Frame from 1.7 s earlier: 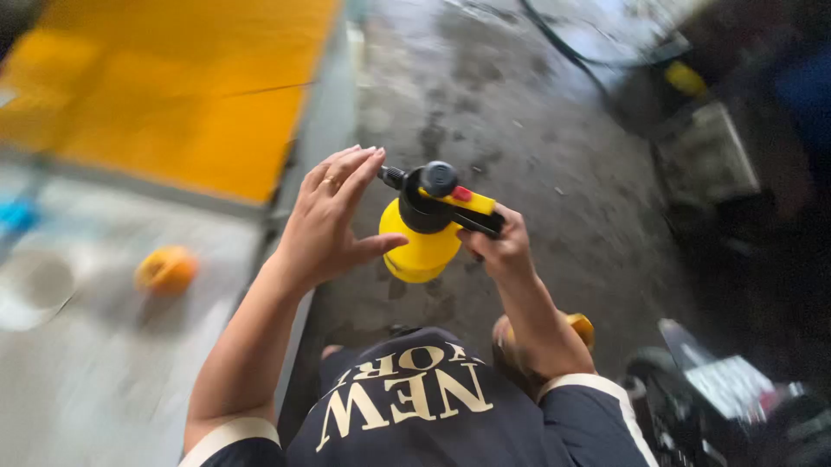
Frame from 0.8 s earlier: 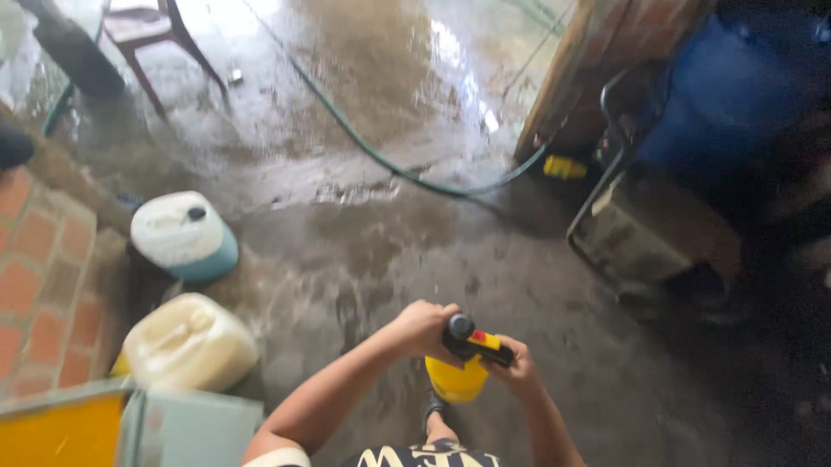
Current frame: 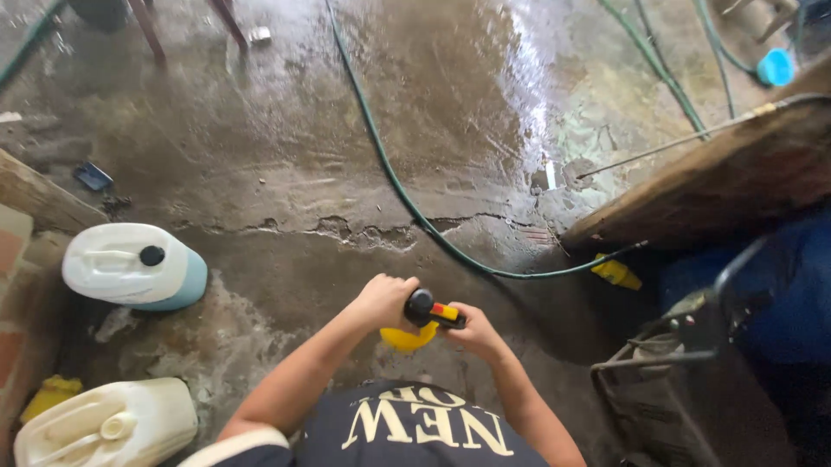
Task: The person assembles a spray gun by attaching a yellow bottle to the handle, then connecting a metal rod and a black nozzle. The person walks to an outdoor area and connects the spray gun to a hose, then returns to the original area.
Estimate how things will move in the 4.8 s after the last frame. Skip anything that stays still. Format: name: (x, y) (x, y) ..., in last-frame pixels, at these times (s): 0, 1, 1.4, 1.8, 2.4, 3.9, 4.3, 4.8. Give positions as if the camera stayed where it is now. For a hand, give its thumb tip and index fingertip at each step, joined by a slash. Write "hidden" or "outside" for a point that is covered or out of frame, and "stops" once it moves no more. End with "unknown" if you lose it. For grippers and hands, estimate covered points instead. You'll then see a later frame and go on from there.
yellow sprayer bottle: (408, 336) (443, 59) (451, 37) (450, 63) (444, 98) stops
black sprayer head with yellow trigger: (426, 309) (449, 75) (459, 56) (458, 83) (452, 113) (453, 113) (453, 102) (439, 20)
left hand: (416, 337)/(410, 295) (447, 71)/(443, 57) (460, 44)/(456, 30) (451, 68)/(456, 61) (445, 99)/(450, 99) (453, 118)/(449, 134) (463, 106)/(454, 117) (440, 16)/(439, 26)
right hand: (440, 332)/(441, 323) (461, 96)/(463, 83) (475, 64)/(471, 76) (463, 98)/(461, 98) (458, 125)/(457, 131) (464, 96)/(461, 106) (462, 89)/(458, 96) (464, 27)/(461, 20)

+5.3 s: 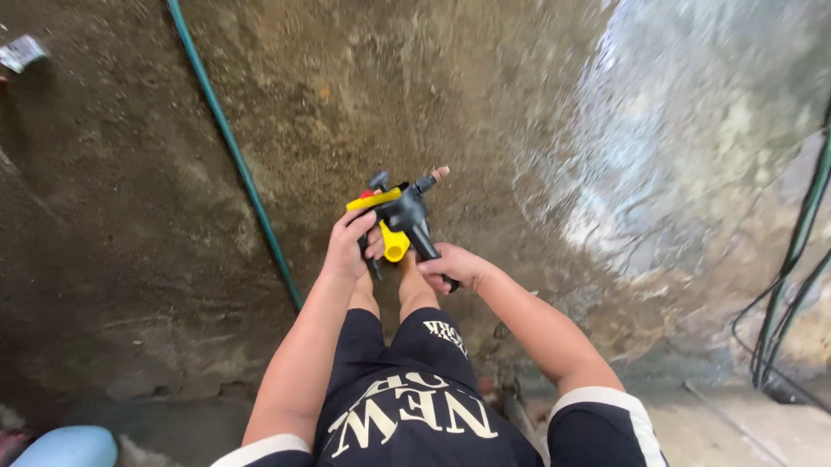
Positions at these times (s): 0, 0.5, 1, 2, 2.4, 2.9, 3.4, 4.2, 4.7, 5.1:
black sprayer head with yellow trigger: (400, 208) (430, 150) (493, 153) (368, 28) (345, 77) (293, 108) (302, 76) (308, 86) (322, 87) (321, 88)
black pump cylinder tube: (427, 252) (458, 200) (500, 249) (459, 137) (443, 172) (399, 173) (387, 132) (395, 164) (403, 171) (405, 160)
left hand: (368, 217)/(377, 199) (391, 157)/(389, 149) (450, 137)/(450, 130) (302, 20)/(322, 54) (300, 75)/(306, 71) (255, 80)/(262, 85) (257, 75)/(268, 90) (259, 86)/(262, 88) (272, 83)/(273, 83) (278, 92)/(279, 94)
right hand: (420, 272)/(434, 277) (444, 223)/(456, 221) (461, 236)/(475, 235) (475, 185)/(497, 150) (450, 223)/(487, 207) (422, 260)/(450, 238) (410, 206)/(419, 168) (412, 190)/(409, 181) (421, 184)/(391, 203) (436, 162)/(427, 174)

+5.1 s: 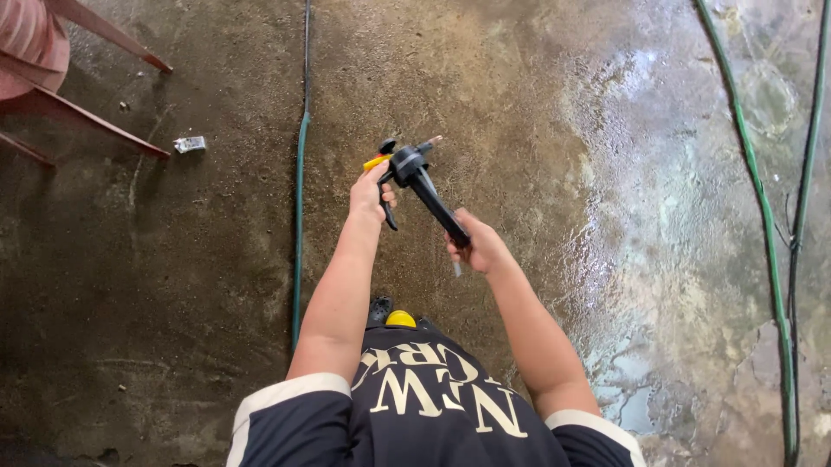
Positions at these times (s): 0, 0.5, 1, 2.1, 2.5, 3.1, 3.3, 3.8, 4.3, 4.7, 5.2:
black sprayer head with yellow trigger: (406, 165) (419, 171) (443, 174) (382, 148) (396, 157) (405, 162) (408, 162) (412, 165) (415, 174) (423, 179) (410, 179)
black pump cylinder tube: (440, 211) (446, 214) (458, 237) (480, 230) (488, 238) (490, 238) (493, 239) (493, 248) (489, 249) stops
left hand: (384, 163)/(381, 167) (396, 163)/(394, 173) (420, 163)/(420, 161) (351, 155)/(355, 152) (370, 161)/(371, 158) (379, 166)/(379, 165) (380, 166)/(382, 163) (387, 168)/(390, 167) (393, 175)/(392, 175) (401, 180)/(399, 179) (389, 181)/(389, 180)
right hand: (459, 212)/(451, 222) (447, 239)/(466, 235) (452, 222)/(440, 224) (458, 226)/(462, 213) (461, 237)/(468, 221) (466, 233)/(475, 221) (471, 233)/(476, 222) (474, 246)/(476, 232) (466, 246)/(475, 233) (480, 243)/(476, 241) (481, 247)/(475, 239)

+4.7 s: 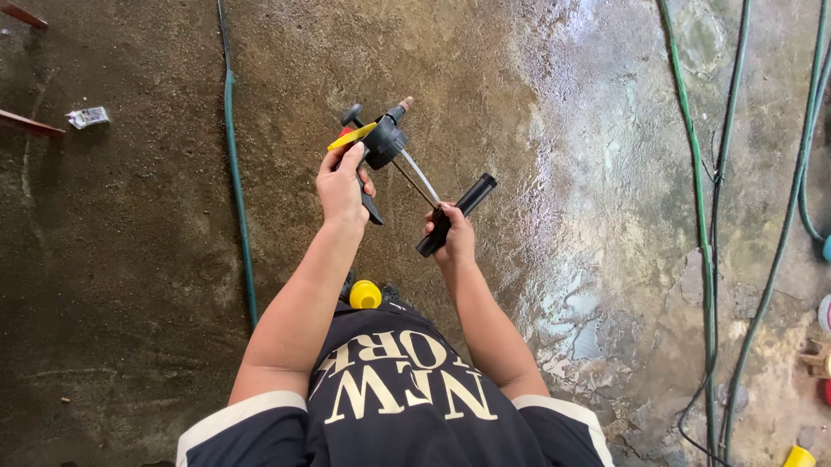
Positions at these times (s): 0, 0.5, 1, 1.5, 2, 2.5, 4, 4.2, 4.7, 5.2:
black sprayer head with yellow trigger: (380, 141) (366, 142) (362, 147) (372, 154) (376, 158) (364, 159) (395, 215) (403, 225) (413, 239) (379, 272)
black pump cylinder tube: (457, 214) (456, 218) (456, 218) (457, 220) (454, 224) (458, 225) (442, 266) (456, 249) (464, 229) (470, 221)
left hand: (356, 144)/(354, 143) (342, 147)/(342, 145) (339, 154)/(337, 154) (350, 162)/(347, 160) (350, 165)/(349, 162) (338, 166)/(339, 163) (391, 241)/(367, 218) (394, 246)/(387, 238) (423, 246)/(426, 228) (425, 229)/(430, 233)
right hand: (446, 206)/(442, 204) (447, 211)/(441, 202) (438, 217)/(441, 203) (442, 217)/(443, 210) (444, 216)/(443, 215) (435, 227)/(439, 213) (420, 257)/(421, 252) (427, 256)/(429, 237) (436, 237)/(441, 218) (448, 221)/(449, 211)

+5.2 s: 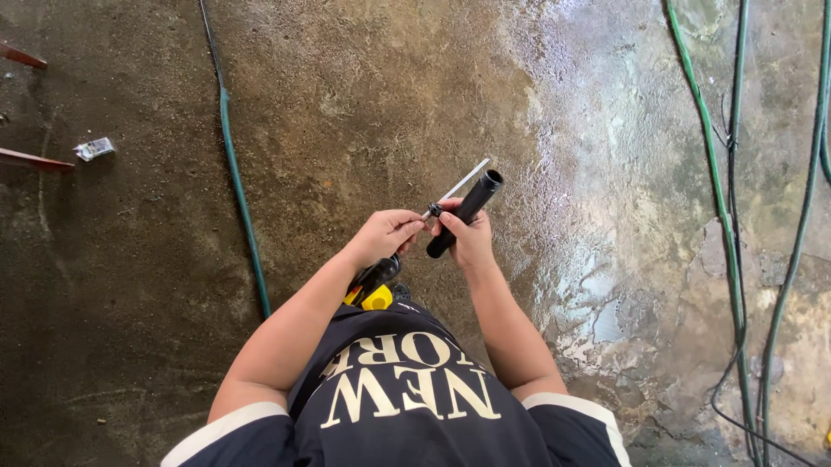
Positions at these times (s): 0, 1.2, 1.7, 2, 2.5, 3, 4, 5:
black sprayer head with yellow trigger: (378, 272) (359, 273) (356, 246) (358, 245) (345, 230) (340, 213) (447, 109) outside
black pump cylinder tube: (465, 213) (370, 231) (364, 214) (376, 215) (355, 204) (354, 186) (492, 143) outside
left hand: (419, 226)/(426, 230) (368, 189)/(373, 202) (333, 172)/(332, 184) (342, 169)/(340, 174) (318, 154)/(318, 164) (318, 136)/(319, 144) (504, 103)/(506, 81) outside
right hand: (442, 216)/(443, 205) (369, 248)/(397, 201) (390, 252)/(394, 242) (389, 252)/(401, 253) (384, 263)/(377, 231) (384, 240)/(379, 219) (518, 90)/(522, 79) outside

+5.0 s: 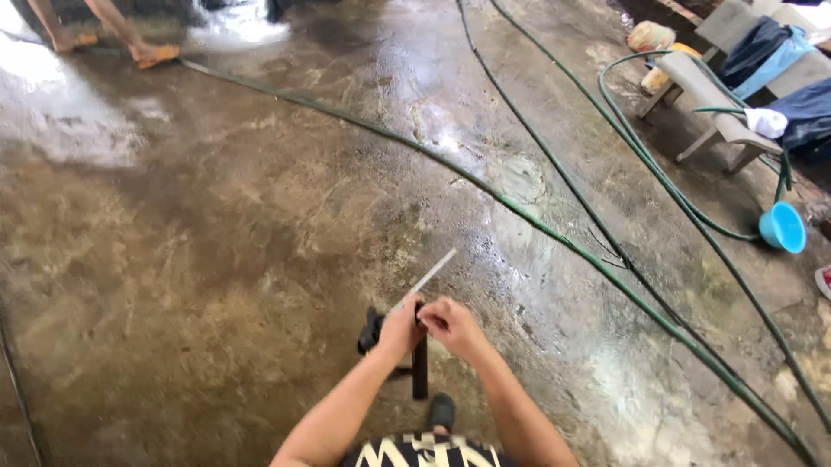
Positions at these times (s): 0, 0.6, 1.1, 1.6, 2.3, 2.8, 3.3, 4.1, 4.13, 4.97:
black sprayer head with yellow trigger: (374, 333) (433, 278) (451, 274) (441, 285) (352, 331) (301, 396) outside outside outside outside
black pump cylinder tube: (419, 361) (475, 300) (490, 299) (483, 309) (402, 350) (300, 365) outside outside outside outside
left hand: (428, 322)/(421, 304) (481, 260)/(470, 246) (497, 265)/(488, 246) (490, 269)/(480, 251) (407, 304)/(392, 289) (261, 332)/(268, 339) outside outside outside outside
right hand: (425, 323)/(423, 318) (479, 259)/(479, 253) (501, 266)/(498, 254) (497, 266)/(491, 263) (414, 308)/(408, 298) (364, 365)/(355, 362) outside outside outside outside

